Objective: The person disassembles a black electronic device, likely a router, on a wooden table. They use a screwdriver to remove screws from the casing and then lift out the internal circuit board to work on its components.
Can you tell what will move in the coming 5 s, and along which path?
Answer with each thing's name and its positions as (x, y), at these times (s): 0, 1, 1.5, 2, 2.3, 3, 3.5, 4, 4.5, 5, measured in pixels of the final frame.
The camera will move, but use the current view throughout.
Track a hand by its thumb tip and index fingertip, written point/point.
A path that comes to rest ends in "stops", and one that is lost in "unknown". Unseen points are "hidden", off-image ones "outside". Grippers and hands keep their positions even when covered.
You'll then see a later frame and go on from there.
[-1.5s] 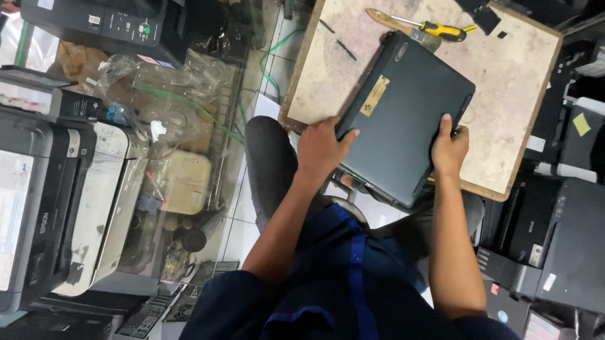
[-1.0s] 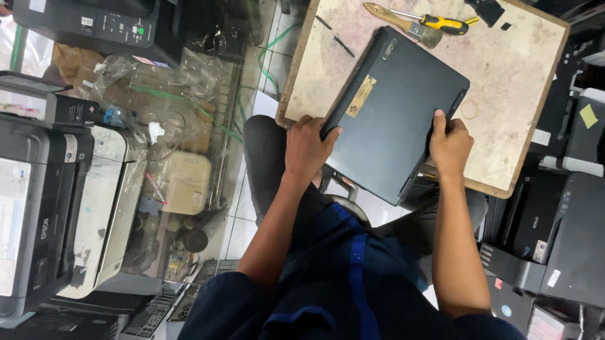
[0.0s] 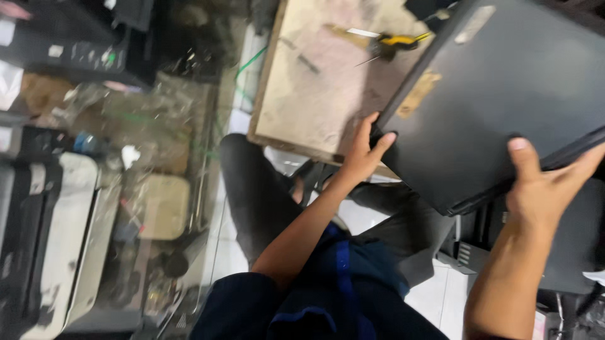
black laptop (lid and upper chassis): (492, 99) (362, 124) (369, 105) (373, 98) (357, 67) (357, 67) (357, 67) (357, 67) (357, 67) (357, 85)
black laptop bottom case with motherboard: hidden (365, 135) (365, 121) (363, 124) (365, 126) (405, 150) (399, 156) (372, 130) (374, 127) (367, 124)
left hand: (390, 135)/(378, 114) (323, 117)/(291, 97) (322, 107)/(296, 85) (331, 127)/(303, 97) (336, 131)/(306, 100) (363, 185)/(336, 147) (364, 189)/(339, 147) (334, 137)/(306, 108) (341, 140)/(316, 111) (328, 135)/(299, 110)
right hand: (517, 141)/(594, 121) (352, 173)/(347, 162) (349, 169)/(348, 150) (409, 129)/(424, 130) (412, 136)/(424, 134) (465, 145)/(472, 136) (452, 149)/(455, 143) (429, 131)/(439, 123) (428, 124)/(429, 117) (416, 122)/(425, 112)

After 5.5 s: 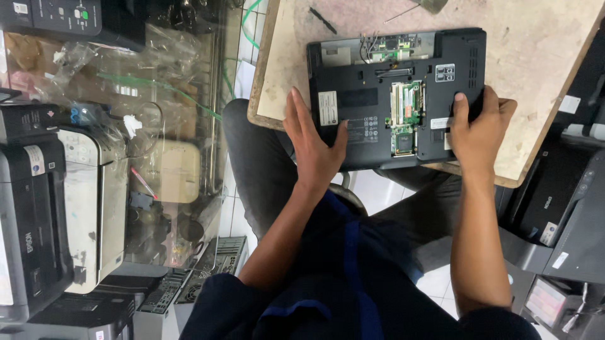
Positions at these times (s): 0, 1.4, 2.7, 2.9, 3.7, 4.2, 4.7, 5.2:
black laptop (lid and upper chassis): (397, 93) (548, 307) (548, 307) (548, 307) (548, 307) (548, 307) (548, 307) (464, 269)
black laptop bottom case with motherboard: (397, 108) (427, 98) (410, 94) (413, 99) (394, 96) (395, 102) stops
left hand: (344, 121)/(296, 93) (388, 95)/(356, 56) unknown
right hand: (462, 97)/(474, 91) (450, 158)/(449, 155) (521, 48)/(503, 56) (521, 59)/(498, 65) (475, 55)/(478, 73) (476, 55)/(478, 73) (471, 56)/(480, 73) (471, 60)/(479, 78)

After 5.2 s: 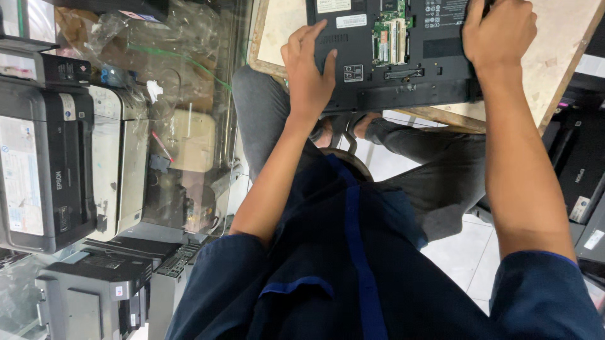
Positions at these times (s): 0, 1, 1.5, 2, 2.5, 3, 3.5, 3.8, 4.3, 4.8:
black laptop (lid and upper chassis): (395, 55) outside outside outside (393, 15) (411, 52) (455, 48) (523, 14) (504, 20) (495, 38)
black laptop bottom case with motherboard: (395, 43) (403, 39) (399, 39) (395, 36) (392, 38) (409, 65) (445, 69) (492, 53) (490, 52) (487, 64)
left hand: (332, 52)/(325, 24) (373, 39)/(366, 2) (374, 40)/(368, 2) (374, 39)/(366, 0) (343, 25)/outside (350, 12)/(321, 8) (374, 24)/(366, 12) (406, 25)/outside (406, 32)/outside (400, 49)/(368, 10)
right hand: outside/(490, 16) (466, 21)/(471, 12) (477, 26)/(484, 2) outside/(513, 0) outside outside/(514, 12) (581, 35)/(558, 57) outside outside outside

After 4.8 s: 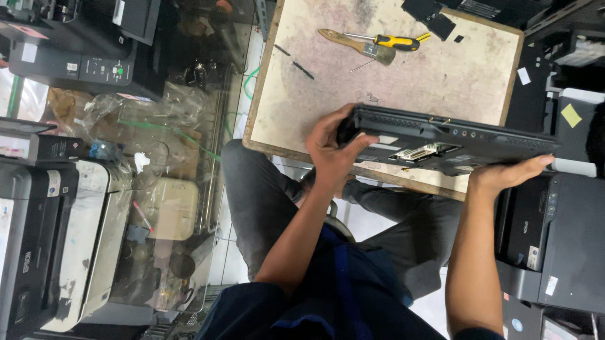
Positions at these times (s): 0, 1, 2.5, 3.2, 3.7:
black laptop (lid and upper chassis): (444, 139) (452, 167) (409, 144) (403, 134) (404, 136)
black laptop bottom case with motherboard: (440, 147) (451, 173) (409, 144) (403, 134) (404, 136)
left hand: (376, 140)/(350, 113) (371, 169)/(351, 150) (355, 112)/(340, 102) (360, 93)/(349, 91) (322, 73)/(325, 66)
right hand: (547, 164)/(547, 139) (546, 196)/(533, 162) (478, 92)/(473, 111) (463, 99)/(474, 113) (369, 68)/(360, 63)

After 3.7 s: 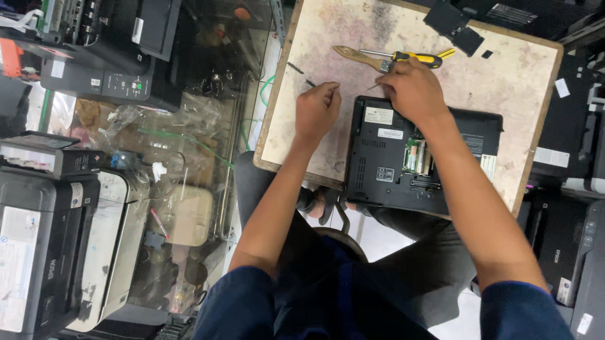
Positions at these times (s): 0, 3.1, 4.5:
screwdriver with thick yellow and black handle: (410, 58) (407, 56) (407, 18)
left hand: (336, 91)/(339, 85) (328, 27)/(318, 35) (325, 97)/(323, 99)
right hand: (387, 87)/(377, 81) (406, 92)/(404, 86) (398, 22)/(398, 24)

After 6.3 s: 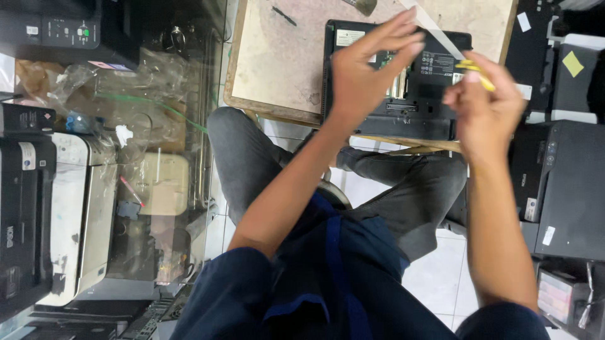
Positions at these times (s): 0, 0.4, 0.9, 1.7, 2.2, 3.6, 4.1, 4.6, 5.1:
long screwdriver with thin yellow handle: (463, 62) (511, 96) (518, 162) (514, 169) (514, 170) (507, 129) (504, 87) (507, 67) (458, 80)
left hand: (421, 47)/(414, 18) (357, 93)/(342, 62) (361, 136)/(338, 104) (364, 138)/(348, 113) (365, 139)/(350, 115) (366, 113)/(357, 89) (371, 102)/(374, 82) (371, 97)/(371, 87) (379, 71)/(390, 64)
right hand: (467, 72)/(466, 55) (568, 102)/(547, 96) (593, 176)/(575, 178) (583, 183)/(568, 173) (594, 183)/(562, 181) (569, 161)/(559, 148) (545, 126)/(546, 121) (537, 107)/(542, 111) (480, 103)/(472, 115)

